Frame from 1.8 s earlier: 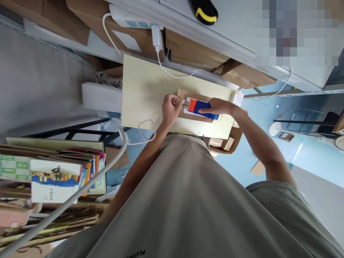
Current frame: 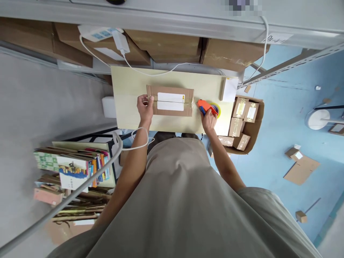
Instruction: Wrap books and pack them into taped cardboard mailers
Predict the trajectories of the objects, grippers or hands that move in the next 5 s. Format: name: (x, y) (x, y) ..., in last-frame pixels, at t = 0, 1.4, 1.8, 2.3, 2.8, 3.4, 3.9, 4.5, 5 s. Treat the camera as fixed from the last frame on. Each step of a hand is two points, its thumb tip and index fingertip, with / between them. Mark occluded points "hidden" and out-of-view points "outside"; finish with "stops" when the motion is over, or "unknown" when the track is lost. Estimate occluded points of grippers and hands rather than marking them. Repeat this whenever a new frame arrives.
brown cardboard mailer box: (170, 101) (155, 108) stops
blue and orange tape dispenser: (209, 109) (205, 114) (207, 111) (182, 139) (176, 150) (173, 157) (178, 156) (193, 146) (197, 129)
right hand: (202, 112)/(207, 112) (181, 118)/(180, 114) (206, 115)/(210, 110) (181, 140)/(182, 136) (174, 151)/(177, 143) (173, 162)/(180, 151) (179, 162)/(184, 151) (196, 148)/(199, 140) (200, 131)/(203, 122)

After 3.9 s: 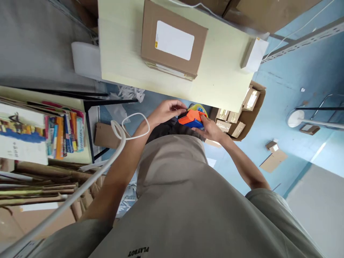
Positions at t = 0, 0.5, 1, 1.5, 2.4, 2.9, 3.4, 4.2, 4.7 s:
brown cardboard mailer box: (174, 41) (174, 41) (174, 41) (174, 41) (174, 41) (177, 38) (182, 32) (185, 33) (176, 24)
blue and orange tape dispenser: (193, 118) (211, 110) (217, 92) (218, 89) (216, 83) (224, 85) (215, 87) (225, 32) (212, 68)
left hand: (188, 111)/(186, 109) (199, 101)/(194, 103) (185, 80)/(180, 85) (182, 82)/(176, 84) unknown
right hand: (190, 129)/(194, 119) (210, 117)/(212, 109) (215, 98)/(219, 89) (215, 96)/(222, 87) (211, 89)/(219, 83) (217, 93)/(224, 87) (210, 98)/(209, 93) (218, 49)/(217, 38) (208, 81)/(208, 73)

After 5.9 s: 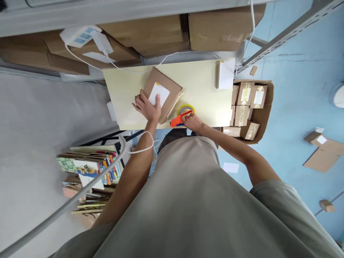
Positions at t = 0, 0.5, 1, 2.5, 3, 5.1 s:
brown cardboard mailer box: (161, 95) (162, 95) (162, 95) (162, 96) (149, 98) (171, 100)
blue and orange tape dispenser: (183, 117) (198, 78) (194, 75) (204, 91) (187, 76) outside
left hand: (157, 95)/(142, 90) (157, 95)/(142, 89) (158, 93)/(143, 87) (191, 101)/(186, 94) (178, 95)/(182, 79) unknown
right hand: (188, 120)/(186, 117) (197, 87)/(198, 78) (195, 81)/(195, 74) (198, 95)/(199, 94) (183, 84)/(192, 80) (181, 126)/(185, 109)

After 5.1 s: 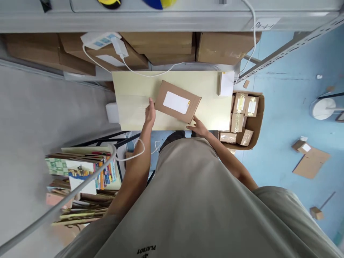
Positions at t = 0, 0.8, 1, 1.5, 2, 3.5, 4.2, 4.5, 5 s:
brown cardboard mailer box: (177, 102) (182, 109) (182, 111) (181, 106) (181, 98) stops
white adhesive label: hidden hidden hidden hidden hidden (231, 81) (231, 81) (230, 88) (226, 124)
right hand: (185, 127)/(188, 112) (197, 106)/(199, 114) (192, 110)/(201, 110) (198, 113)/(201, 117) (199, 113)/(198, 104) (218, 89)/(223, 80) (225, 109)/(220, 107) (223, 110)/(217, 112) (222, 118)/(219, 121)

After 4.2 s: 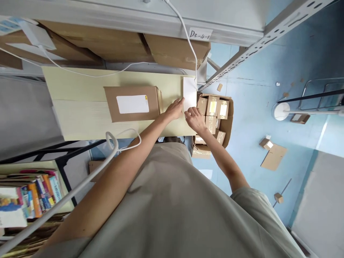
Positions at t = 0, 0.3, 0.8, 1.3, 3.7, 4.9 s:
white adhesive label: (190, 94) (190, 96) (182, 136) (147, 126) (23, 130) (115, 137)
left hand: (180, 111)/(184, 98) (181, 111)/(184, 99) (186, 109)/(188, 106) (132, 132)/(135, 134) (47, 105)/(56, 108) (119, 142)/(118, 141)
right hand: (188, 116)/(185, 115) (187, 118)/(183, 119) (182, 128)/(180, 130) (158, 105)/(160, 103) (58, 128)/(72, 131) (132, 117)/(135, 119)

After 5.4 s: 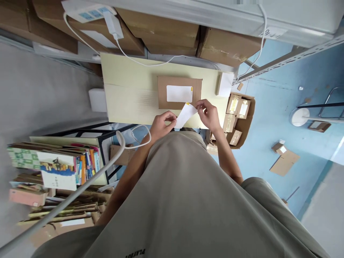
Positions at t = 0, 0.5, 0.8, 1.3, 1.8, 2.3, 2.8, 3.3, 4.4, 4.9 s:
white adhesive label: (185, 115) (178, 111) (172, 114) (180, 96) (179, 94) (178, 94) (179, 94) (179, 93) (179, 94) (183, 95)
left hand: (178, 122)/(175, 122) (173, 112)/(168, 106) (170, 109)/(167, 109) (168, 95)/(168, 97) (167, 92)/(168, 93) (167, 92)/(167, 93) (167, 92)/(168, 94) (168, 92)/(170, 95) (170, 102)/(169, 98) (168, 103)/(161, 92)
right hand: (195, 107)/(195, 107) (187, 114)/(186, 116) (178, 122)/(177, 124) (192, 94)/(193, 101) (192, 92)/(192, 97) (192, 94)/(191, 98) (193, 93)/(193, 96) (168, 99)/(177, 87) (182, 95)/(193, 86) (196, 101)/(209, 101)

